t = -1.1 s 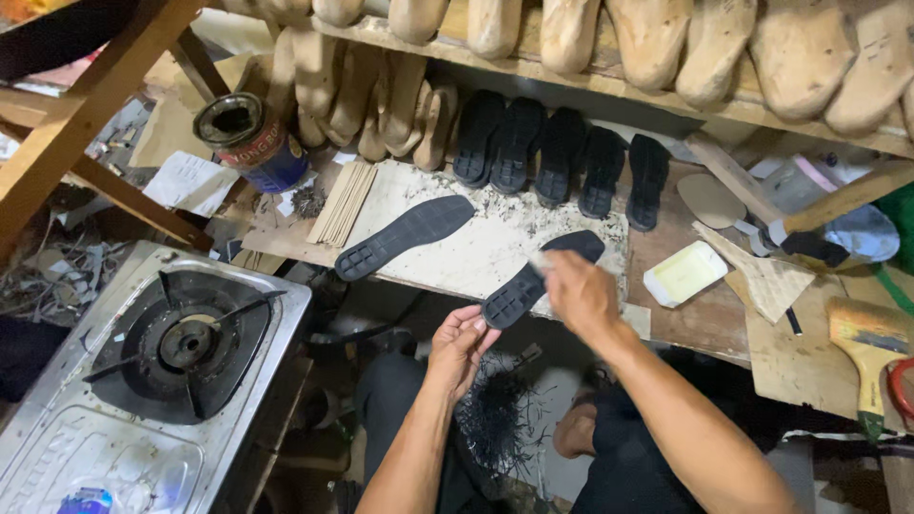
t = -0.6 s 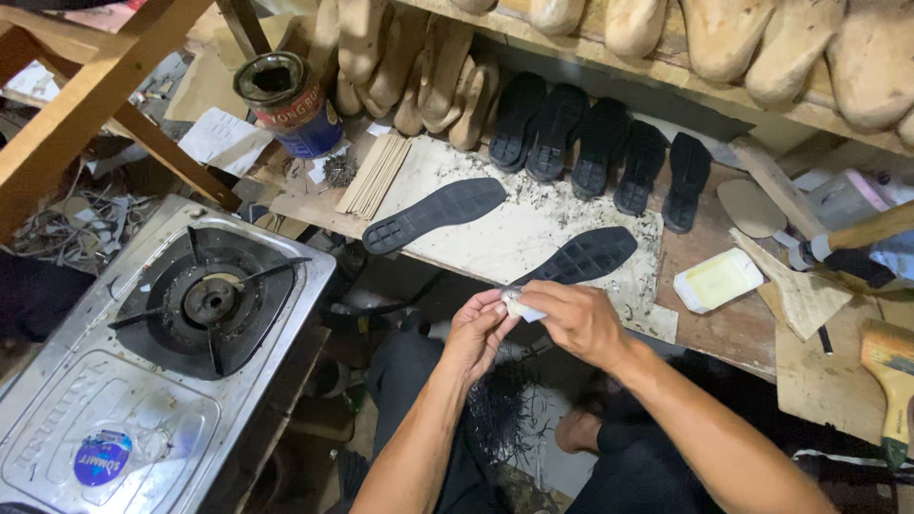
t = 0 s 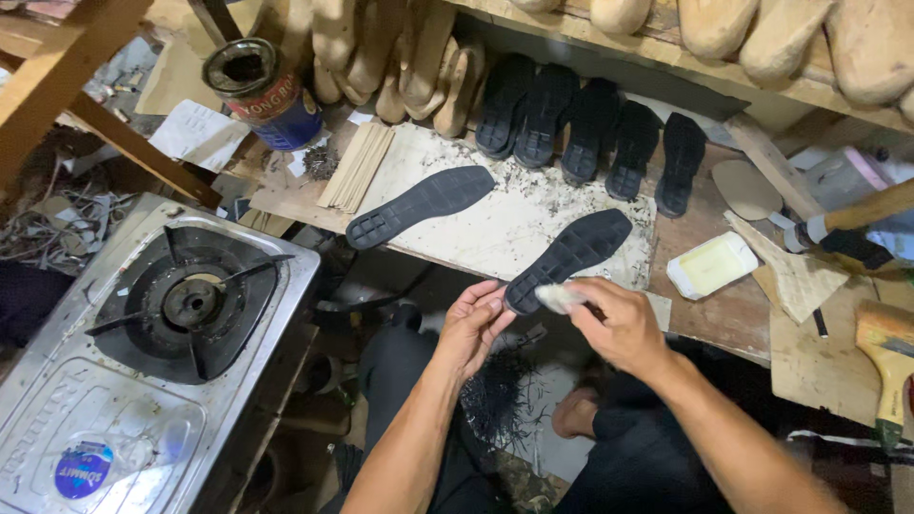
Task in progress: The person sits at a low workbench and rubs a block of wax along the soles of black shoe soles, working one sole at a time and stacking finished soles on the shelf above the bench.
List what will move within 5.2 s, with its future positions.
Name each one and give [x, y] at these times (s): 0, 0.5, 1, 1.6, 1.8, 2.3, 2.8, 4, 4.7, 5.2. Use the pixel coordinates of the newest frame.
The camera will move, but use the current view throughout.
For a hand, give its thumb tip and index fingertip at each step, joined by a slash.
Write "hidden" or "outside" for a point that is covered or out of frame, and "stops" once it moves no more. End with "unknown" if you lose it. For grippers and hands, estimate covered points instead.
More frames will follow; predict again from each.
black rubber shoe sole: [568, 257] [572, 259] [565, 264] [568, 263] [564, 262] [553, 254] [596, 153] hidden hidden hidden
black rubber shoe sole: [421, 204] [421, 204] [421, 204] [421, 204] [421, 204] [421, 204] [421, 204] [439, 202] [562, 266] [568, 278]
small whitish wax block: [557, 297] [558, 288] [588, 231] [569, 315] [550, 389] [586, 427] [572, 416] [576, 402] [674, 362] [730, 302]
left hand: [496, 302]/[498, 286] [500, 314]/[502, 295] [506, 319]/[509, 298] [502, 317]/[505, 299] [499, 311]/[501, 293] [488, 293]/[485, 273] [551, 191]/[539, 168] [405, 228]/[396, 199] [492, 294]/[476, 272] [456, 301]/[445, 283]
right hand: [571, 309]/[565, 292] [568, 292]/[568, 275] [599, 235]/[603, 222] [574, 335]/[570, 314] [567, 399]/[559, 379] [594, 437]/[595, 421] [578, 426]/[578, 406] [582, 417]/[581, 399] [685, 375]/[682, 365] [733, 307]/[731, 298]

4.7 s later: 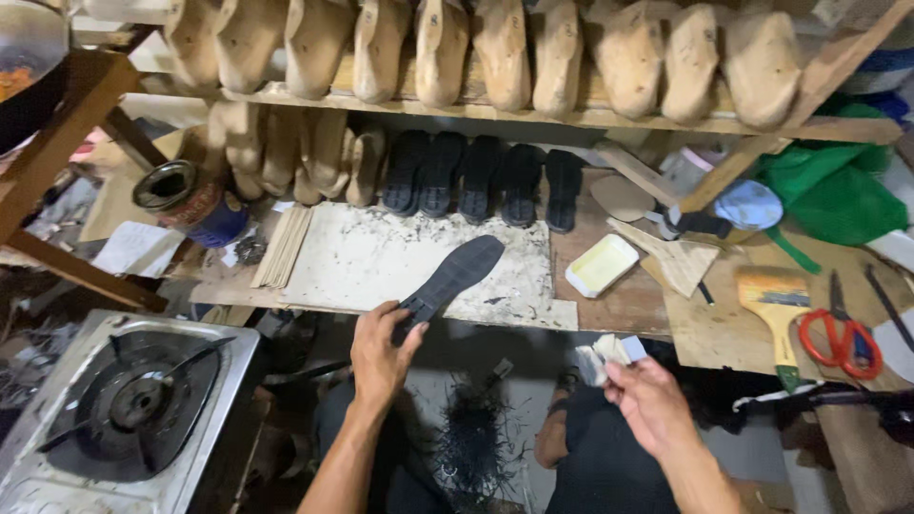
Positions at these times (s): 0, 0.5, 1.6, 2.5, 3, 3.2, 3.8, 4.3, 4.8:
black rubber shoe sole: [446, 284] [445, 292] [445, 292] [436, 305] [437, 300] [434, 297] [424, 292] [414, 297] [423, 292]
small whitish wax block: [606, 357] [628, 290] [633, 324] [575, 276] [573, 273] [574, 273] [495, 259] [462, 266] [483, 281]
left hand: [421, 330]/[403, 314] [393, 345]/[380, 330] [410, 374]/[405, 366] [403, 366]/[399, 340] [401, 361]/[405, 337] [396, 360]/[405, 338] [402, 361]/[404, 338] stops
right hand: [616, 366]/[613, 358] [629, 293]/[628, 286] [639, 333]/[636, 321] [579, 282]/[579, 272] [575, 279]/[577, 273] [574, 278]/[577, 270] [492, 265]/[499, 256] [466, 268]/[464, 258] [485, 288]/[489, 274]

